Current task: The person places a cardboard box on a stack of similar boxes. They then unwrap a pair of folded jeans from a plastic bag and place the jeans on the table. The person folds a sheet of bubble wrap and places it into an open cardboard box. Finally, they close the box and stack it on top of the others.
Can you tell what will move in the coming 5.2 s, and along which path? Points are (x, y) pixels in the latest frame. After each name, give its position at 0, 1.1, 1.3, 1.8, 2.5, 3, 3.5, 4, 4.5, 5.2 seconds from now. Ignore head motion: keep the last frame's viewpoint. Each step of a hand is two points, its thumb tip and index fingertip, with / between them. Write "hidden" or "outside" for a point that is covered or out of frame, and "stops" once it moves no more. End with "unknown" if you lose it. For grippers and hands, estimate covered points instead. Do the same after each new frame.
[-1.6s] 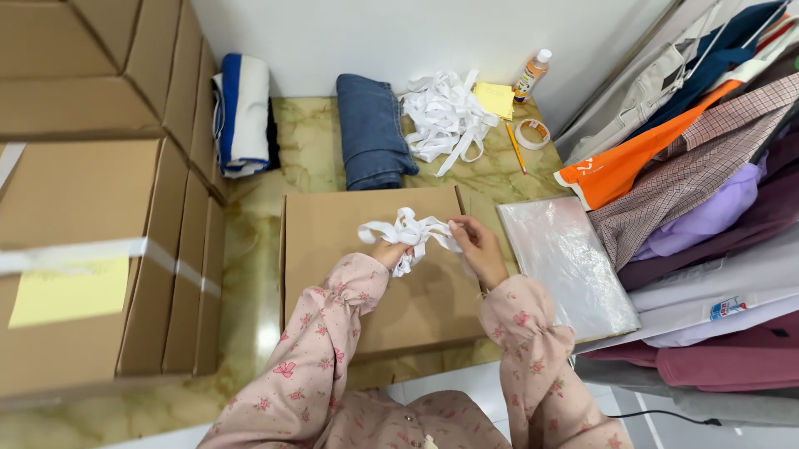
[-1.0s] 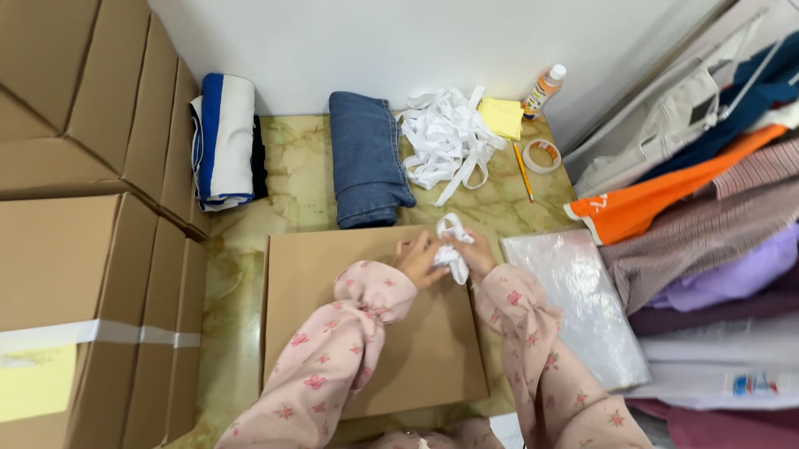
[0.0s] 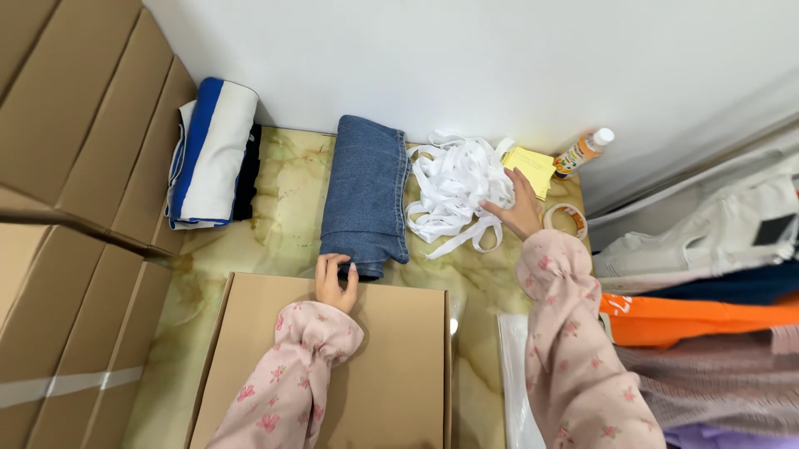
brown cardboard box with hinged lid: (331, 374) (342, 405) (351, 387) (353, 372) (325, 432) outside outside (294, 336) (302, 337) (269, 376)
clear plastic bag with rolled white cloth: hidden hidden hidden hidden hidden outside outside outside outside (312, 407)
left hand: (352, 264)/(349, 260) (311, 331)/(309, 307) (315, 325)/(312, 299) (301, 307)/(294, 282) (257, 331)/(268, 321) (141, 373)/(170, 337) (151, 351)/(157, 318) (192, 214)/(175, 193) (217, 260)/(202, 237) (282, 372)/(253, 339)
right hand: (479, 204)/(504, 170) outside outside/(462, 432) outside/(485, 427) outside (551, 384)/(522, 412) (537, 360)/(522, 382) (429, 289)/(436, 274) (395, 334)/(394, 319) (357, 377)/(404, 347)

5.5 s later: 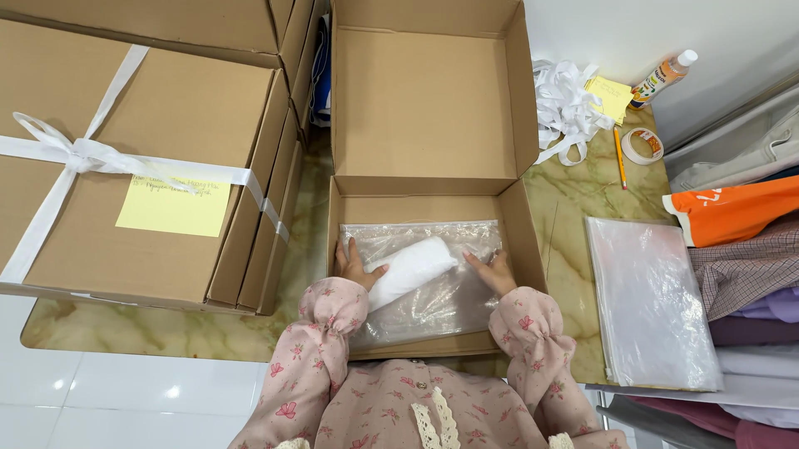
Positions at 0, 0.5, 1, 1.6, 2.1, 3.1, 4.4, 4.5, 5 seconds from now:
brown cardboard box with hinged lid: (431, 202) (431, 202) (431, 202) (431, 202) (431, 202) (427, 189) (419, 266) (415, 262) (420, 275)
clear plastic bag with rolled white cloth: (421, 281) (421, 279) (417, 279) (550, 232) (566, 244) (570, 251) stops
left hand: (387, 267)/(353, 238) (388, 275)/(350, 250) (391, 274)/(349, 259) (410, 200)/(413, 198) (442, 230)/(446, 232) (339, 123)/(326, 148) (309, 200)/(317, 189) (311, 203)/(315, 194) (327, 250)/(319, 222)
right hand: (465, 253)/(496, 252) (464, 248)/(480, 248) (442, 248)/(454, 252) (602, 266)/(591, 260) (580, 249)/(592, 279) (514, 248)/(522, 232) (540, 243)/(522, 226) (531, 249)/(519, 228) (518, 281)/(523, 255)

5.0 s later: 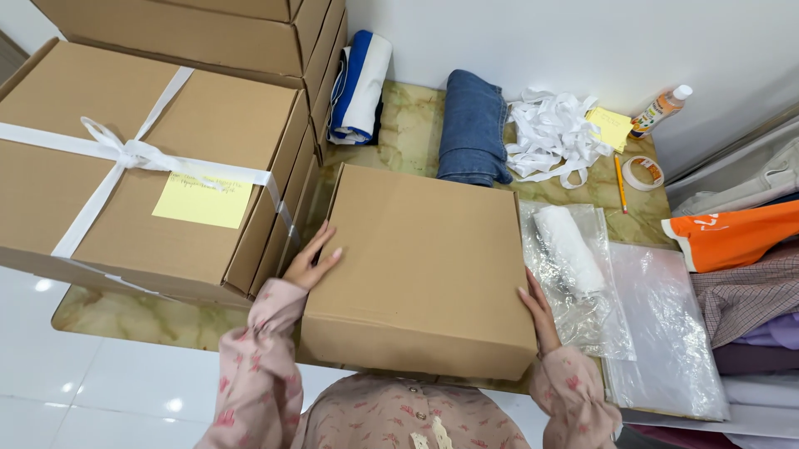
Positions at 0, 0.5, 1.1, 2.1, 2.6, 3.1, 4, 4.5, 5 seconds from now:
brown cardboard box with hinged lid: (422, 268) (426, 276) (422, 280) (422, 276) (423, 275) (425, 260) (447, 221) outside outside
left hand: (338, 250)/(332, 225) (318, 272)/(310, 258) (325, 303)/(310, 301) (320, 310)/(312, 312) (326, 306)/(315, 311) (329, 305)/(311, 315) (325, 273)/(322, 270) (341, 68)/(320, 87) outside
right hand: (518, 288)/(525, 265) (535, 300)/(534, 290) (514, 322)/(518, 329) (513, 320)/(527, 311) (485, 369)/(507, 300) (492, 364)/(512, 309) (541, 291)/(540, 293) (657, 145)/(616, 143) outside

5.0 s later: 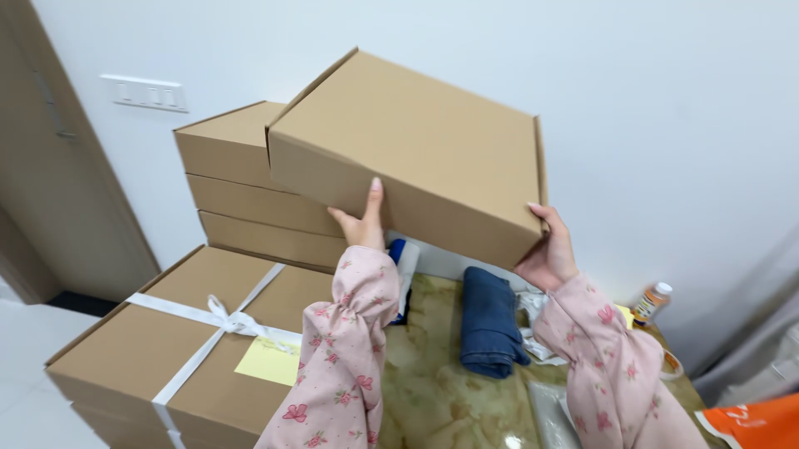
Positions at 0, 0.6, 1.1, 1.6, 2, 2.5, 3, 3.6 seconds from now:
brown cardboard box with hinged lid: (409, 156) (304, 127) (287, 107) (286, 108) (298, 114) hidden hidden hidden
clear plastic bag with rolled white cloth: (551, 412) (551, 412) (551, 412) (551, 412) (551, 412) (551, 412) (599, 416) (497, 396)
left hand: (377, 181)/(331, 206) (410, 176)/(338, 162) (380, 153)/(321, 140) (381, 157)/(328, 142) (429, 210)/(410, 195) (466, 370)/(473, 371) (478, 386)/(487, 391) (450, 402)/(449, 420)
right hand: (529, 206)/(513, 214) (412, 145)/(413, 146) (406, 175)/(399, 170) (433, 171)/(424, 166) (534, 239)/(523, 231) outside/(603, 437) outside (491, 405)/(493, 412)

